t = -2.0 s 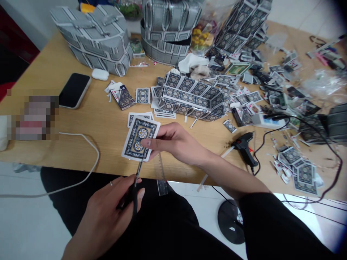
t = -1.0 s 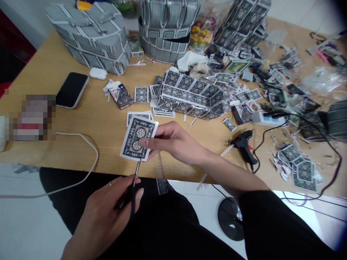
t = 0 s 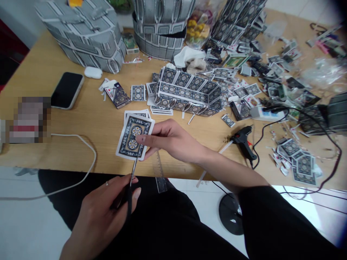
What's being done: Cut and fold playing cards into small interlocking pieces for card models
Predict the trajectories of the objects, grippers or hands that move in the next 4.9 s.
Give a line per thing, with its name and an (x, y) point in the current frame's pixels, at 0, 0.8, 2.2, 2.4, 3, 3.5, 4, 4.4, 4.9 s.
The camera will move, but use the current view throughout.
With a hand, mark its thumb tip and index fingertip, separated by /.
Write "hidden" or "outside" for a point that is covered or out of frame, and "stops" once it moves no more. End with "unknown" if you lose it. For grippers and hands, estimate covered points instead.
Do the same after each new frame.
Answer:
left hand: (136, 193)/(136, 179) (136, 191)/(135, 177) (137, 192)/(135, 178) (135, 189)/(135, 176) (133, 186)/(134, 174) stops

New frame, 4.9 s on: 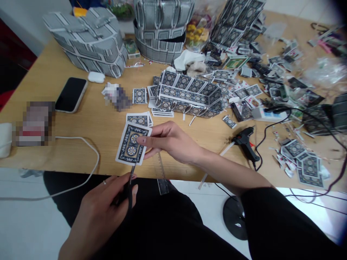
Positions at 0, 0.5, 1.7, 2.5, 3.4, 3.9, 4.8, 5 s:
five of diamonds playing card with dark patterned back: (134, 144) (133, 145) (132, 146) (131, 148) (129, 151) stops
right hand: (134, 145)/(135, 148) (134, 145)/(135, 147) (133, 148)/(133, 149) (136, 138)/(135, 142) (134, 141)/(129, 140) stops

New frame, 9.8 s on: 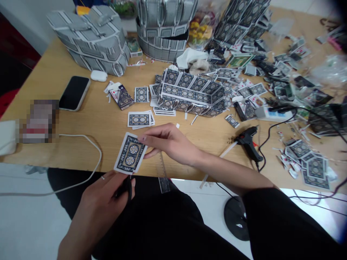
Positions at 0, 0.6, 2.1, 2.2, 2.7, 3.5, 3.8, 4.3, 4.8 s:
black-handled scissors: (128, 181) (122, 175) (130, 177) (130, 177) (129, 182) (130, 179) stops
five of diamonds playing card with dark patterned back: (131, 154) (131, 128) (142, 132) (142, 132) (143, 131) stops
left hand: (131, 180)/(134, 177) (129, 181)/(127, 169) (135, 179)/(137, 168) (135, 179)/(137, 168) (138, 184)/(140, 178) (139, 184)/(140, 178) (139, 185)/(141, 179) (141, 183)/(143, 173) (140, 183)/(143, 174)
right hand: (134, 144)/(133, 146) (144, 132)/(150, 119) (134, 154)/(140, 137) (134, 154)/(141, 138) (135, 154)/(139, 136) (136, 154)/(141, 136) (135, 154)/(141, 137) (136, 152)/(141, 136) (136, 155)/(141, 138)

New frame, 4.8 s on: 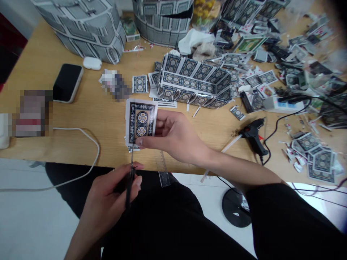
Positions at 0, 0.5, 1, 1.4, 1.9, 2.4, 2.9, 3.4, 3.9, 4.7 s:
black-handled scissors: (131, 174) (132, 173) (132, 173) (132, 173) (133, 172) (123, 160) (119, 158) (130, 169) (130, 166) (130, 166)
left hand: (139, 178)/(141, 169) (140, 177)/(141, 170) (140, 177)/(141, 170) (139, 176)/(141, 170) (140, 176)/(142, 171) (133, 166)/(133, 159) (128, 161)/(127, 150) (138, 174)/(141, 161) stops

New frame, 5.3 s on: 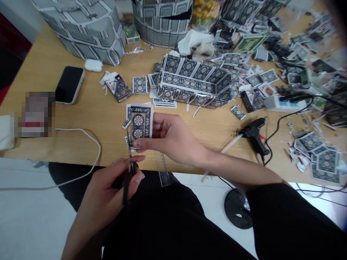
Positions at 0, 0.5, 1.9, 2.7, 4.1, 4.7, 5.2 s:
black-handled scissors: (131, 165) (131, 165) (132, 165) (132, 165) (125, 161) (127, 159) (132, 159)
five of diamonds playing card with dark patterned back: (142, 127) (141, 128) (142, 126) (141, 126) (140, 143) (138, 143) (137, 147)
left hand: (140, 174)/(142, 159) (140, 173)/(145, 160) (139, 172)/(142, 163) (140, 172)/(143, 165) (135, 167)/(135, 155) (134, 165)/(129, 151) (134, 165)/(132, 150)
right hand: (128, 153)/(134, 134) (128, 151)/(135, 133) (131, 150)/(135, 134) (132, 148)/(136, 134) (147, 129)/(133, 137) (128, 142)/(137, 127) (126, 149)/(138, 137)

